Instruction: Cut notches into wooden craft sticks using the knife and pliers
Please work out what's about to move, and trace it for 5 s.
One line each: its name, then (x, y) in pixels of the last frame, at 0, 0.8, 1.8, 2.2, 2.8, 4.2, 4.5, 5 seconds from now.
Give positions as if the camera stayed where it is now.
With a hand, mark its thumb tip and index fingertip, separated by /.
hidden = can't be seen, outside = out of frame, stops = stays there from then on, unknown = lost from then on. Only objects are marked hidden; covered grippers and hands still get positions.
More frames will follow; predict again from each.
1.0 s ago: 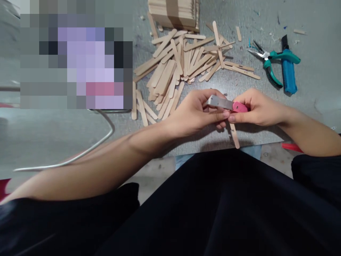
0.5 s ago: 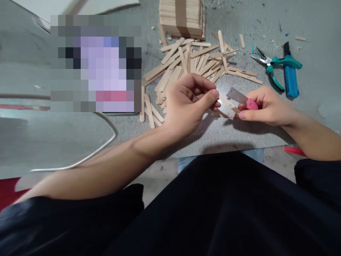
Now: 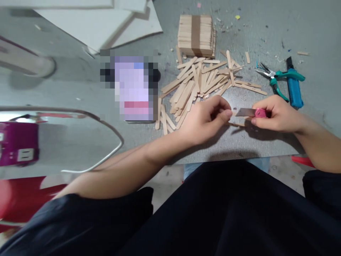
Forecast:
pink utility knife: (255, 112) (262, 111) (258, 110) (241, 116) (263, 92) hidden (251, 115) (251, 118)
notched wooden craft stick: (238, 119) (236, 98) (234, 96) (218, 78) (211, 74) (239, 118) (240, 124) (242, 132)
left hand: (232, 113)/(227, 117) (232, 101)/(222, 116) (234, 104)/(230, 115) (219, 88)/(215, 100) (212, 83)/(209, 94) (239, 124)/(232, 135) (243, 132)/(231, 138) (244, 137)/(233, 143)
right hand: (249, 124)/(266, 123) (256, 116)/(250, 116) (253, 119)/(246, 115) (236, 124)/(238, 120) (249, 103)/(251, 100) (250, 119)/(246, 118) (251, 121)/(247, 120) (252, 128)/(250, 121)

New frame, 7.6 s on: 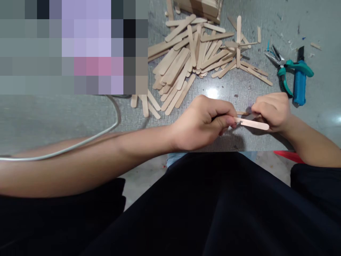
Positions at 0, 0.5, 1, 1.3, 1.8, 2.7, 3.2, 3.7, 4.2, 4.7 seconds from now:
pink utility knife: (254, 115) (250, 117) (248, 119) (248, 119) (244, 122) (244, 119) (270, 115) (188, 160) (85, 173) (231, 93)
notched wooden craft stick: (244, 122) (241, 123) (241, 125) (241, 126) (244, 124) (249, 120) (243, 98) (248, 89) (252, 89) (246, 90)
short broken craft stick piece: hidden hidden hidden hidden hidden (63, 162) (63, 162) (63, 162) (118, 120) (200, 58)
left hand: (233, 119)/(230, 131) (230, 119)/(228, 132) (229, 119)/(229, 132) (230, 120)/(228, 133) (234, 122)/(231, 134) (233, 121)/(233, 131) (236, 107)/(230, 113) (238, 98)/(236, 106) (240, 96)/(238, 105) (233, 89)/(230, 95)
right hand: (252, 120)/(252, 116) (248, 123)/(249, 119) (246, 122)/(248, 120) (245, 121)/(248, 120) (243, 122)/(248, 122) (243, 124)/(245, 118) (259, 113)/(267, 112) (185, 141)/(187, 139) (59, 162)/(79, 158) (211, 95)/(210, 93)

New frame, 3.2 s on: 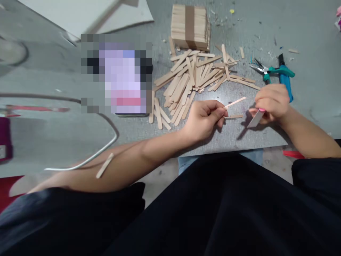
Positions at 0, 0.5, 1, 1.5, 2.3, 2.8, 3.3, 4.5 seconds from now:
pink utility knife: (260, 113) (195, 161) (118, 178) (219, 100) (243, 89) (281, 48) (248, 80) (266, 69)
notched wooden craft stick: (234, 102) (238, 95) (241, 94) (236, 95) (227, 97) hidden hidden hidden
short broken craft stick piece: (105, 165) (105, 165) (142, 129) (190, 82) hidden hidden hidden hidden
left hand: (229, 111)/(225, 117) (231, 104)/(230, 110) (233, 102)/(232, 109) (226, 96)/(224, 102) (233, 106)/(225, 112) (216, 95)/(217, 94) (187, 69)/(187, 67) unknown
right hand: (250, 113)/(258, 111) (190, 145)/(193, 144) (103, 169)/(114, 167) (204, 104)/(203, 103) (224, 92)/(227, 96) (253, 52)/(257, 39) (239, 83)/(238, 81) (258, 63)/(252, 72)

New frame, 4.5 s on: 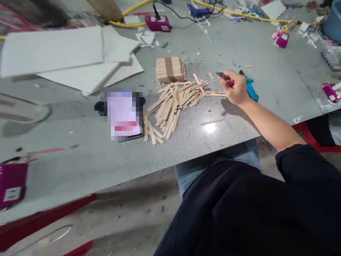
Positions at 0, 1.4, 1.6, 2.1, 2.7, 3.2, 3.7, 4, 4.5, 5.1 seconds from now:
pink utility knife: (228, 80) (214, 105) (212, 109) (212, 108) (217, 94) (209, 99) (208, 111) (207, 112) (208, 115) (213, 116)
plain wooden craft stick: hidden hidden hidden hidden (204, 102) (201, 104) (199, 107) (199, 108) (197, 113) (196, 111)
right hand: (218, 78)/(220, 86) (205, 110)/(204, 105) (205, 110)/(207, 114) (205, 110)/(207, 113) (203, 94)/(213, 108) (200, 101)/(207, 111) (207, 113)/(212, 120) (205, 114)/(212, 120) (204, 117)/(215, 121) (208, 117)/(218, 121)

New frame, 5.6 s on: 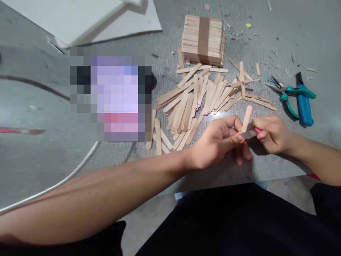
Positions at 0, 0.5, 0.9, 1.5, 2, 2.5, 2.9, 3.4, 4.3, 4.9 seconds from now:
pink utility knife: (255, 131) (256, 129) (256, 132) (256, 137) (256, 140) (254, 148) (252, 149) (249, 148) (253, 144) (250, 147)
plain wooden craft stick: (245, 127) (247, 126) (247, 128) (247, 134) (247, 137) (246, 147) (244, 148) (245, 145) stops
left hand: (253, 137)/(238, 136) (259, 137)/(240, 138) (260, 139)/(242, 139) (265, 148)/(238, 145) (263, 149)/(239, 149) (241, 154)/(236, 158) (240, 156)/(234, 160) (245, 155)/(233, 157) (261, 155)/(233, 151) (255, 161)/(236, 156)
right hand: (255, 140)/(260, 139) (256, 136)/(260, 137) (257, 141)/(259, 139) (257, 148)/(259, 142) (257, 152)/(259, 143) (254, 156)/(253, 146) (250, 160)/(252, 147) (249, 158)/(248, 146) (254, 153)/(254, 143) (250, 157)/(248, 145)

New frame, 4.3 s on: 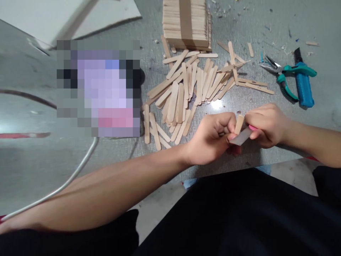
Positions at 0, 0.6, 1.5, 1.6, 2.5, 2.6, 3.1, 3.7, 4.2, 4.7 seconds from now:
pink utility knife: (249, 130) (247, 133) (240, 126) (246, 123) (243, 115) (243, 115) (244, 116) (249, 122) (247, 125) (247, 119)
plain wooden craft stick: (238, 129) (239, 131) (227, 98) (231, 98) (238, 109) (238, 109) (238, 109) (236, 121) (240, 121) (241, 113)
left hand: (254, 140)/(228, 138) (251, 146)/(231, 143) (247, 108)/(221, 113) (243, 107)/(224, 112) (256, 122)/(231, 123) (257, 120)/(232, 124) (252, 123)/(232, 125) (257, 131)/(232, 134) (250, 139)/(235, 140) (259, 128)/(236, 132)
right hand: (249, 139)/(251, 130) (246, 143)/(246, 133) (237, 133)/(248, 135) (246, 133)/(251, 131) (246, 125)/(238, 133) (249, 126)/(238, 134) (250, 124)/(242, 131) (249, 132)/(245, 125) (246, 135)/(248, 126) (247, 126)/(253, 124)

